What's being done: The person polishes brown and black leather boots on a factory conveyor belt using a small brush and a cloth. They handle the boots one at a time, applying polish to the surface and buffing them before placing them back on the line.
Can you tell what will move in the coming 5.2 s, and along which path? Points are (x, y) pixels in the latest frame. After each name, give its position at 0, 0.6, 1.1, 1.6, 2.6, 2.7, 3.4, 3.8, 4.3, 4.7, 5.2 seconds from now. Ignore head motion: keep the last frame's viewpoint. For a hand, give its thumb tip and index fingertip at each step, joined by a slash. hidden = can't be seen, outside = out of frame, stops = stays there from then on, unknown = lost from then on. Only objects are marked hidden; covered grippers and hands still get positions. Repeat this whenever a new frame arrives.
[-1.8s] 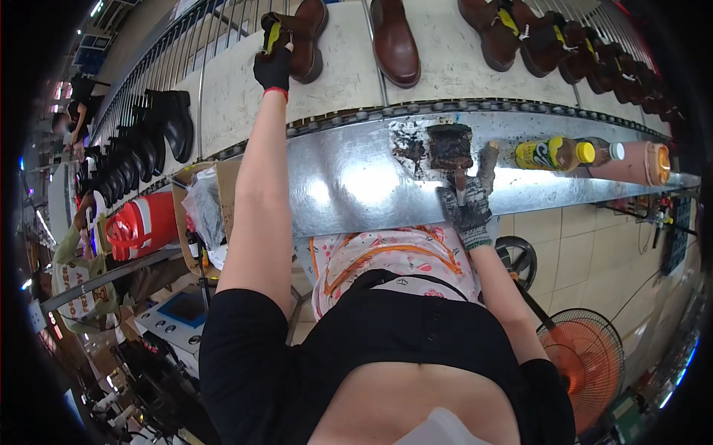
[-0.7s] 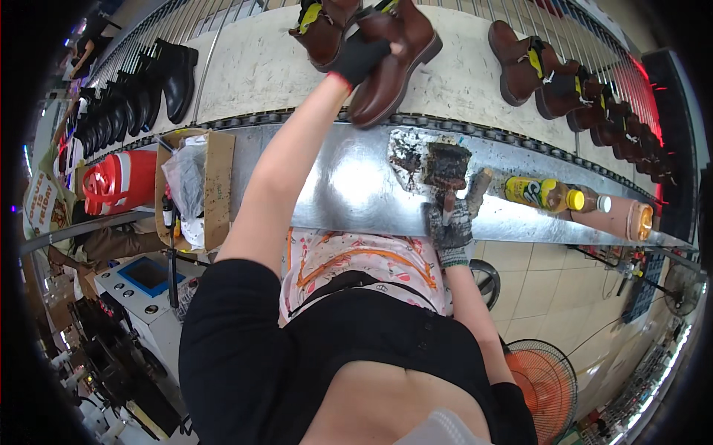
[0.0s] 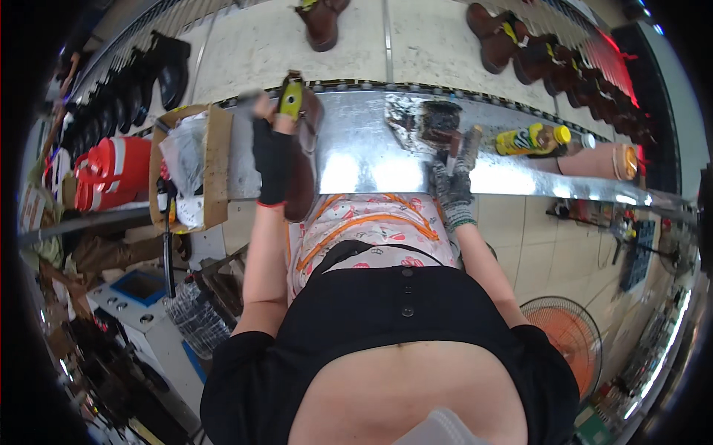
brown leather ankle boot: (299, 139) (297, 138) (319, 126) (327, 129) (315, 126) (312, 126) (282, 123) (280, 124) (283, 124) (296, 111) (308, 110)
syringe of brown polish: (452, 154) (448, 168) (469, 148) (410, 109) (369, 107) (366, 106) (341, 135) (344, 145) (365, 152) (387, 157) (401, 150)
left hand: (283, 115)/(270, 98) (254, 65)/(278, 100) (249, 81)/(288, 116) (265, 80)/(301, 122) (241, 76)/(281, 110) (237, 75)/(278, 109) (202, 91)/(236, 107) (198, 96)/(231, 107) (199, 94)/(230, 98) (206, 77)/(241, 73) (247, 68)/(242, 66)
right hand: (433, 166)/(441, 162) (439, 184)/(451, 167) (460, 177)/(469, 161) (429, 159)/(420, 134) (406, 162)/(384, 134) (401, 159)/(381, 135) (359, 160)/(345, 147) (364, 155)/(347, 151) (380, 159)/(369, 160) (401, 154)/(388, 156) (443, 131)/(406, 143)

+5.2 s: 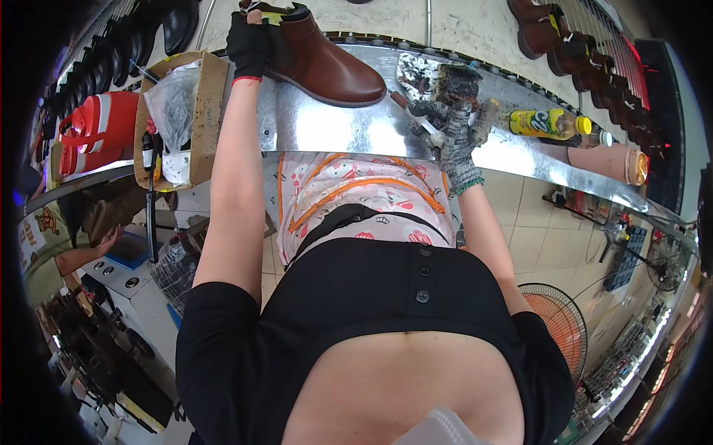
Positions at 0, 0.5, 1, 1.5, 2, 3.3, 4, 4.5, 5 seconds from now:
brown leather ankle boot: (314, 61) (318, 79) (344, 103) (362, 108) (368, 109) (392, 37) outside outside outside
syringe of brown polish: (413, 113) (424, 109) (419, 111) (417, 135) (436, 158) (451, 145) (439, 130) (451, 137) (446, 141)
left hand: (253, 12)/(247, 11) (272, 56)/(229, 55) (314, 124)/(275, 90) (345, 152)/(338, 121) (359, 142)/(347, 111) (350, 55)/(351, 40) outside (369, 121)/(368, 93) (239, 35)/(216, 27)
right hand: (462, 100)/(420, 107) (430, 108)/(453, 92) (426, 115)/(412, 109) (425, 148)/(415, 139) (457, 169)/(434, 167) (434, 155)/(452, 139) (423, 146)/(434, 136) (439, 139)/(447, 127) (436, 149)/(463, 129)

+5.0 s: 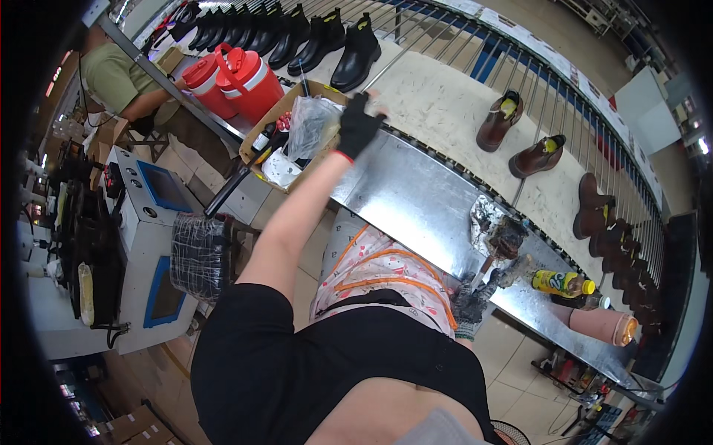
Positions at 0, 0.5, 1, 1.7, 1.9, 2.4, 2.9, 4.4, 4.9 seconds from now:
syringe of brown polish: (482, 273) (462, 229) (434, 228) (435, 236) (435, 236) (425, 231) (442, 232) (464, 240) (464, 241)
syringe of black polish: (305, 89) (304, 87) (303, 38) (465, 197) (462, 195) (428, 203) (449, 205) (467, 212) (466, 212)
left hand: (384, 114)/(373, 95) (314, 84)/(298, 86) (324, 47)/(310, 41) (462, 203)/(468, 190) (455, 201)/(462, 189) (436, 217)/(425, 202) (459, 219)/(464, 210) (473, 230)/(491, 217) (474, 230)/(490, 216)
right hand: (471, 277)/(497, 269) (454, 250)/(457, 238) (441, 238)/(454, 218) (503, 200)/(499, 195) (498, 199)/(495, 195) (502, 210)/(494, 204) (522, 214)/(514, 205) (496, 227)/(514, 209) (491, 225)/(509, 207)

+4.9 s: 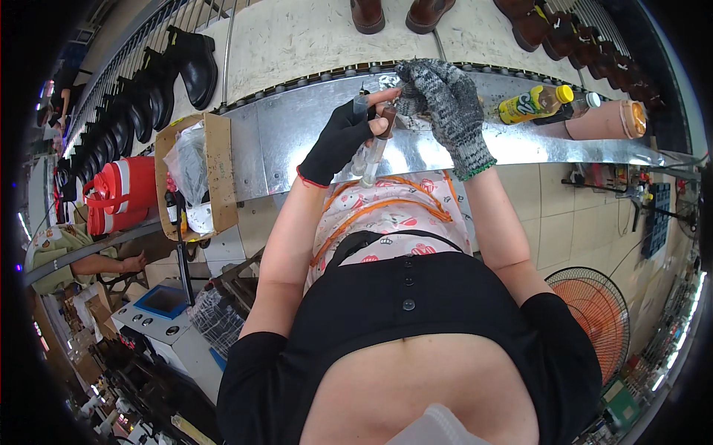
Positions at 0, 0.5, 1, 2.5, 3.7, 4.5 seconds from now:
syringe of brown polish: (379, 145) (377, 144) (373, 113) (480, 114) (499, 122) (499, 122)
syringe of black polish: (360, 113) (358, 113) (353, 103) (265, 83) (311, 71) (340, 45)
left hand: (384, 123)/(394, 94) (381, 124)/(392, 95) (373, 111)/(377, 82) (228, 58)/(264, 36) (311, 39)/(369, 64) (330, 23)/(358, 19)
right hand: (402, 103)/(404, 71) (407, 95)/(399, 69) (397, 80)/(395, 55) (461, 119)/(474, 98) (363, 114)/(354, 146) (385, 97)/(353, 111)

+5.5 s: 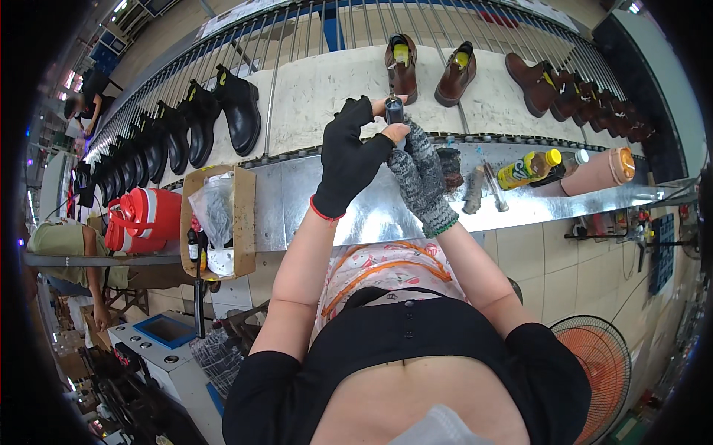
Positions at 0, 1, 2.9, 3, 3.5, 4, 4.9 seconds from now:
syringe of black polish: (396, 117) (471, 105) (488, 108) (489, 108) (488, 109) (460, 171) (471, 203)
left hand: (402, 129)/(399, 100) (368, 183)/(360, 161) (367, 183)/(358, 163) (367, 184)/(358, 164) (366, 182)/(359, 161) (367, 183)/(360, 163) (376, 183)/(371, 160)
right hand: (383, 153)/(393, 119) (472, 129)/(445, 115) (485, 132)/(457, 110) (484, 133)/(457, 112) (462, 129)/(457, 114) (458, 186)/(472, 167) (470, 214)/(480, 197)

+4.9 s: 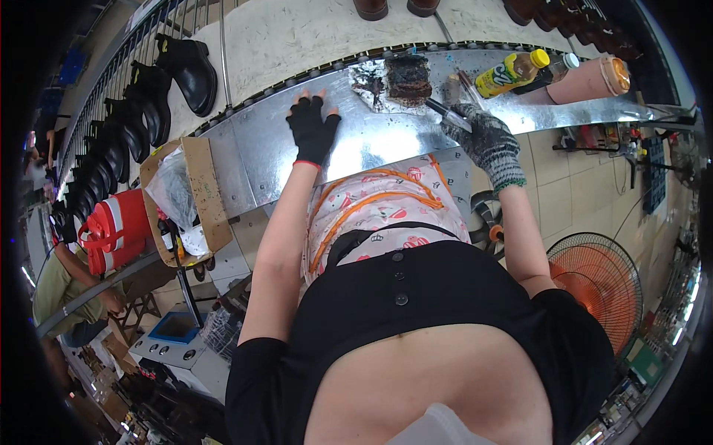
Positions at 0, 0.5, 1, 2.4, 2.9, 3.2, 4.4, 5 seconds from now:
syringe of black polish: (448, 115) (419, 126) (407, 130) (360, 130) (321, 136) (319, 136) (276, 208) (279, 180)
white cloth: (193, 241) (193, 241) (193, 241) (193, 241) (193, 241) (187, 241) (222, 235) (163, 256)
left hand: (337, 111)/(326, 88) (352, 121)/(354, 103) (360, 131)/(356, 116) (278, 149)/(263, 145) (212, 230)/(208, 230) (204, 230)/(200, 233) (234, 197)/(217, 204) (165, 225)/(159, 237)
right hand: (449, 127)/(458, 108) (415, 141)/(418, 139) (401, 149)/(407, 143) (353, 151)/(350, 143) (321, 155)/(319, 145) (320, 155)/(317, 146) (299, 235)/(289, 231) (292, 199)/(282, 184)

